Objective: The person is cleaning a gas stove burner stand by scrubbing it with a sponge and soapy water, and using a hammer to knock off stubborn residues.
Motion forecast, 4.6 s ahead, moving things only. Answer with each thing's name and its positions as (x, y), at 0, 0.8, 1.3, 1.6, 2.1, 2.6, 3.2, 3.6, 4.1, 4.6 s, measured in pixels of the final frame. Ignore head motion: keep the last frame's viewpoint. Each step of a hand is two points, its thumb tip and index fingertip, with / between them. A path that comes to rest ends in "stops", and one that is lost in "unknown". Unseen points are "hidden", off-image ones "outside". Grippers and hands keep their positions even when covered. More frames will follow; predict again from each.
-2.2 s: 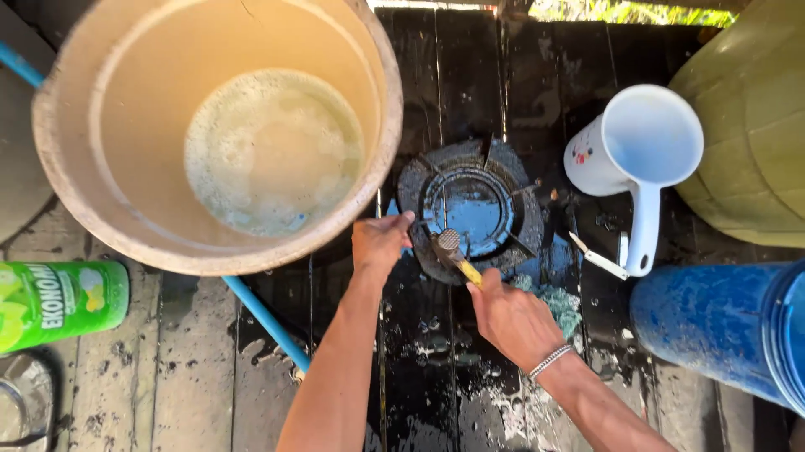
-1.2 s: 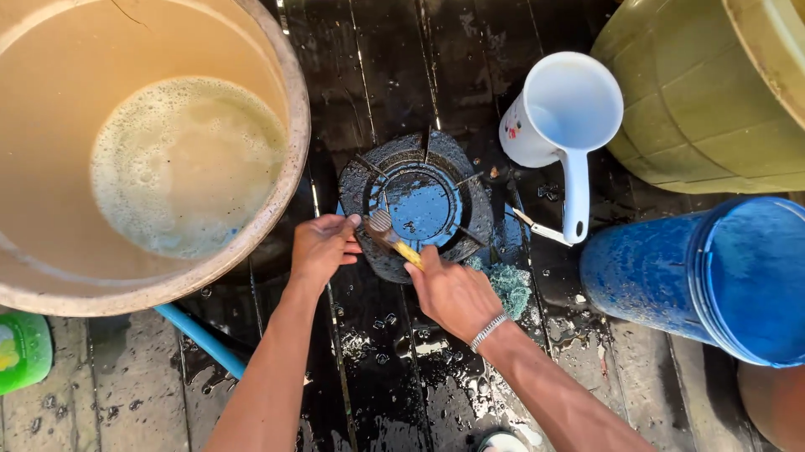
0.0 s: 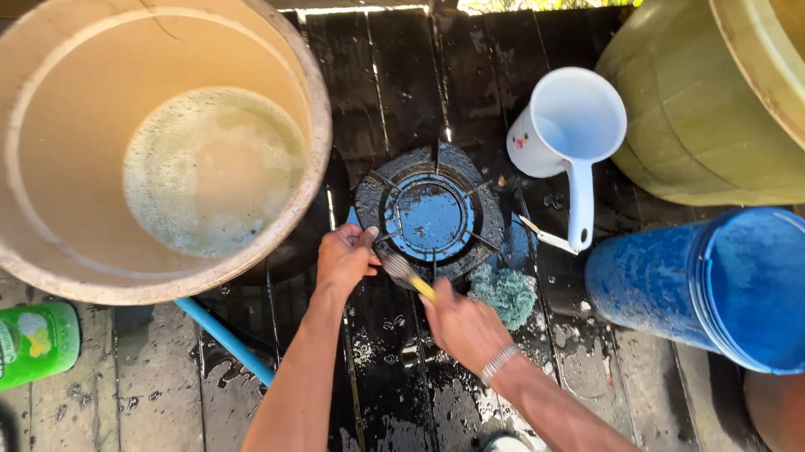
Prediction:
black metal stove burner stand: (429, 215) (430, 213) (434, 214) (437, 217) (441, 222) (443, 226) (444, 221) (430, 216) (440, 221) (442, 222)
yellow-handled hammer: (414, 280) (397, 264) (413, 265) (437, 294) (445, 276) (443, 276) (493, 275) (463, 271) (454, 288) (442, 290)
left hand: (375, 226)/(374, 239) (376, 226)/(374, 240) (379, 228)/(377, 240) (382, 230)/(380, 242) (385, 229)/(382, 243) (385, 231)/(383, 243) (405, 270)/(396, 267) (379, 255)/(375, 251) (375, 239)/(367, 238) (378, 242)/(370, 243)
right hand: (431, 302)/(445, 306) (411, 284)/(430, 285) (425, 287)/(443, 288) (448, 313)/(467, 311) (456, 302)/(471, 300) (458, 301)/(474, 295) (498, 299)/(510, 298) (471, 294)/(485, 290) (473, 308)/(488, 310) (460, 311)/(479, 312)

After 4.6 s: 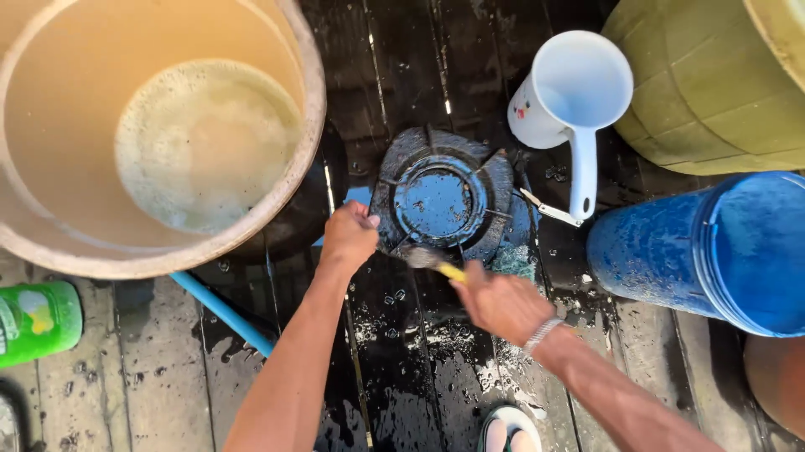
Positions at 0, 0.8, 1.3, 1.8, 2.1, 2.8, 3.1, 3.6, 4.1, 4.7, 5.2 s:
black metal stove burner stand: (441, 198) (437, 197) (432, 196) (433, 198) (426, 189) (428, 178) (409, 181) stops
yellow-handled hammer: (441, 266) (454, 273) (424, 286) (456, 264) (456, 236) (474, 236) (466, 225) (488, 244) (486, 226) (472, 224) (480, 207)
left hand: (377, 219)/(369, 221) (370, 223)/(366, 221) (373, 227)/(371, 227) (380, 232)/(377, 234) (385, 233)/(381, 232) (443, 262)/(436, 231) (452, 256)/(440, 231) (455, 249)/(442, 220) (454, 250)/(441, 228) (453, 252)/(440, 242) (456, 250)/(442, 232)
right hand: (459, 286)/(479, 287) (472, 290)/(488, 291) (440, 302)/(457, 296) (463, 287)/(477, 288) (457, 264)/(466, 265) (477, 265)/(487, 262) (469, 251)/(483, 250) (491, 269)/(505, 271) (486, 248)/(499, 250) (477, 248)/(489, 247) (482, 232)/(492, 235)

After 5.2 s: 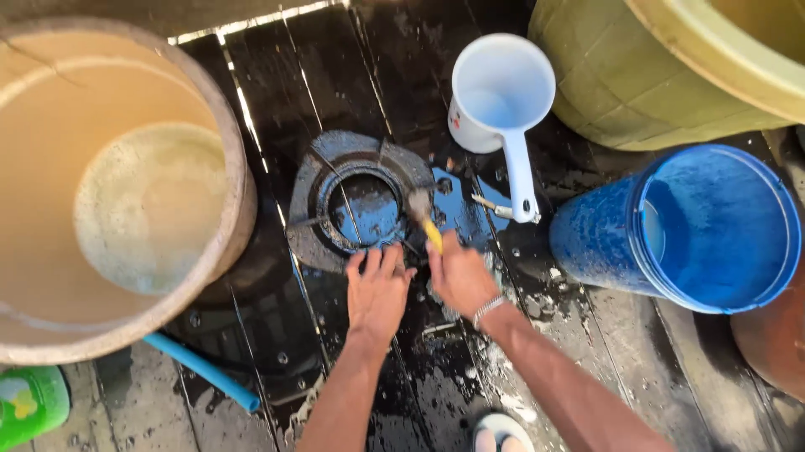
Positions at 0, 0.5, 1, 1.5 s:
yellow-handled hammer: (428, 223) (428, 253) (442, 212) (435, 244)
right hand: (432, 248)/(444, 249) (436, 277)/(448, 275) (442, 234)/(456, 236) (441, 266)/(451, 267)

